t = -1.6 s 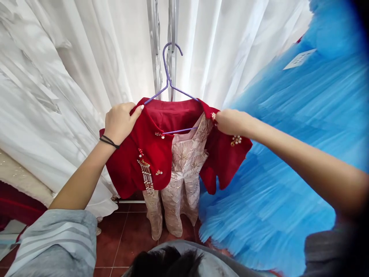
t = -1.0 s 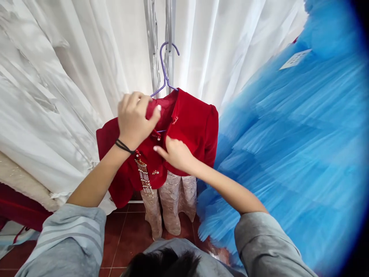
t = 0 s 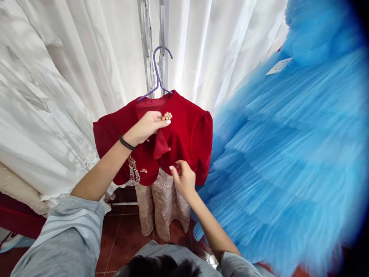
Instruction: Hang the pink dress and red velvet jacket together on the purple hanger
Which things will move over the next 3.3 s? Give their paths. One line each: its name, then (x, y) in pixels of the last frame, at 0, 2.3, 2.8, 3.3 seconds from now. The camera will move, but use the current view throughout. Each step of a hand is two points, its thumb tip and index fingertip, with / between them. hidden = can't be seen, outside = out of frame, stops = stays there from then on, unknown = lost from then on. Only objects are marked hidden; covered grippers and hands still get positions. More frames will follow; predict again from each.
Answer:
left hand: (168, 119)/(165, 121) (156, 130)/(151, 135) (151, 136)/(152, 137) (143, 126)/(138, 131)

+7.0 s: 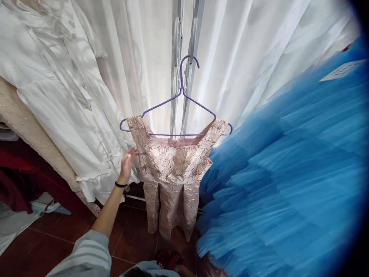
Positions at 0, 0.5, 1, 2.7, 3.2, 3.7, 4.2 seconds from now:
pink brocade dress: (173, 173) (173, 177) (174, 177) hidden hidden (165, 218) (157, 188)
left hand: (130, 153)/(133, 148) (136, 115)/(137, 113) (126, 122)/(129, 122) unknown

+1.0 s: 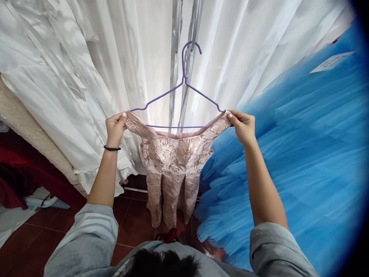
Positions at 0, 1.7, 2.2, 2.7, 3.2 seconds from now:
pink brocade dress: (174, 165) hidden hidden (166, 205) (159, 175)

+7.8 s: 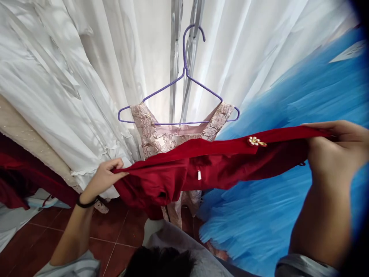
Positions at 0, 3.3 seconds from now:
red velvet jacket: (202, 165) (116, 125)
pink brocade dress: (176, 142) (180, 166)
left hand: (128, 169)/(117, 171) (109, 84)/(109, 84)

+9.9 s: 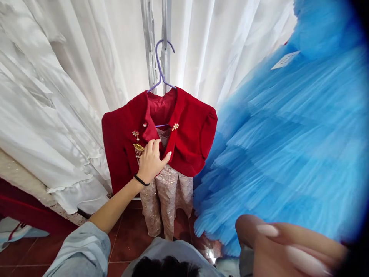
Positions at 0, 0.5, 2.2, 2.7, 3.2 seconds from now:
left hand: (167, 151)/(160, 140) (174, 152)/(169, 150) (141, 113)/(136, 117) (143, 125)/(138, 130) (145, 130)/(142, 135)

